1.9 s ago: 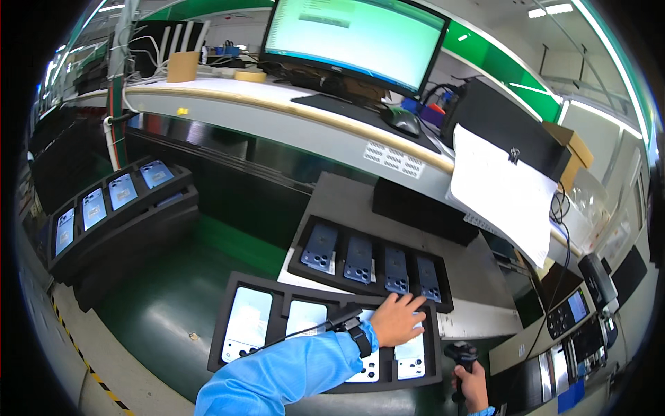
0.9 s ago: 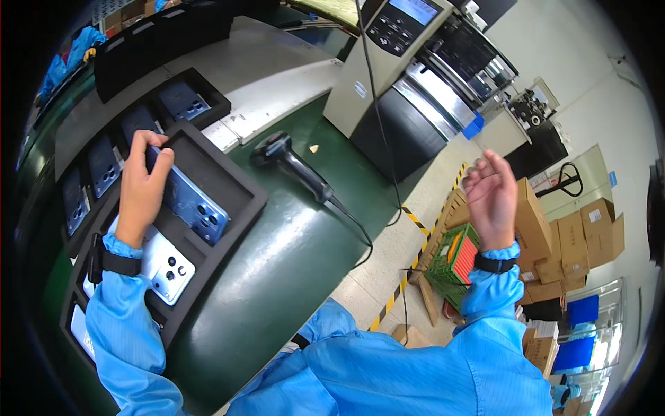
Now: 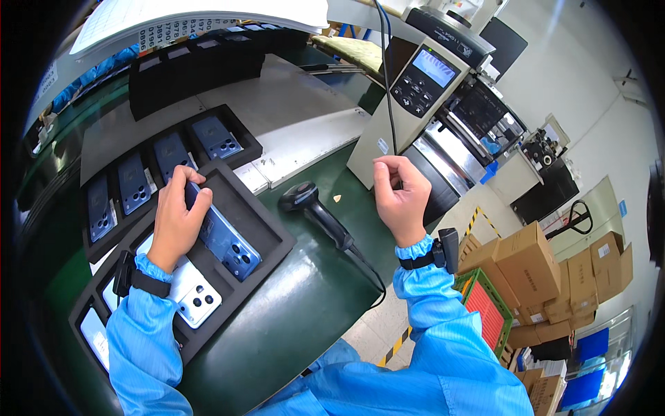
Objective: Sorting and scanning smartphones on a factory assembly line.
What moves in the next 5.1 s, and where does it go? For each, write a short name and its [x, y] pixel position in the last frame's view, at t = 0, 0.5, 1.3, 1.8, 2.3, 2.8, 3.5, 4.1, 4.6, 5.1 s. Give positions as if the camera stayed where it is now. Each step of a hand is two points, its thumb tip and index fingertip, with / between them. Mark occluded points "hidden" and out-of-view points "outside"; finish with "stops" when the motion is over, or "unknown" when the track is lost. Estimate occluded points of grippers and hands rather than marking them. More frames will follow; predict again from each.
black handheld barcode scanner: [318, 213] [318, 213] [318, 213] [318, 213] [318, 213] [318, 213] [318, 213] [318, 213] [310, 213] [325, 199]
blue smartphone: [221, 234] [240, 231] [238, 233] [229, 232] [233, 267] [223, 192] [223, 230] stops
white printed label: hidden hidden [436, 136] [260, 221] hidden hidden hidden [253, 227] stops
left hand: [202, 190]/[194, 181] [224, 187]/[211, 178] [224, 187]/[209, 179] [214, 188]/[203, 180] [213, 192]/[214, 182] [231, 187]/[215, 172] [233, 201]/[225, 167] [370, 345]/[393, 313] [246, 295]/[240, 260] [166, 255]/[158, 232]
right hand: [383, 162]/[382, 162] [453, 130]/[449, 124] [451, 120]/[444, 115] [285, 236]/[294, 248] [118, 250]/[128, 227] [164, 299]/[156, 280] [318, 257]/[316, 250] [258, 319]/[261, 308] [320, 228]/[314, 231] [321, 212]/[328, 179]

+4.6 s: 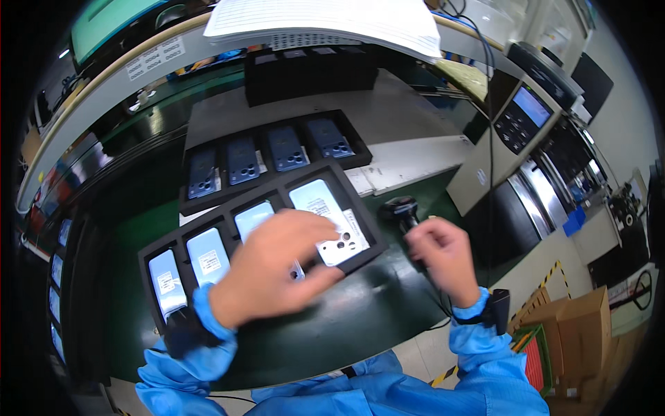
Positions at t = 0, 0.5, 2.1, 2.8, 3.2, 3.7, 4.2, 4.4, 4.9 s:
black handheld barcode scanner: [407, 224] [419, 216] [302, 241] [421, 215] [409, 204] [397, 208] [393, 213] stops
blue smartphone: [262, 231] [262, 231] [262, 231] [262, 231] [252, 252] [262, 257] [266, 258] [262, 257] [259, 257]
left hand: [336, 276]/[341, 245] [264, 227]/[261, 205] [256, 218]/[255, 201] [279, 227]/[273, 204] [265, 219]/[252, 200] [271, 212]/[252, 180] [273, 213]/[259, 184] [270, 212]/[258, 192] [269, 213]/[256, 201]
right hand: [414, 239]/[408, 240] [416, 227]/[428, 197] [302, 255]/[309, 201] [426, 222]/[437, 193] [416, 211]/[426, 186] [409, 207]/[421, 181] stops

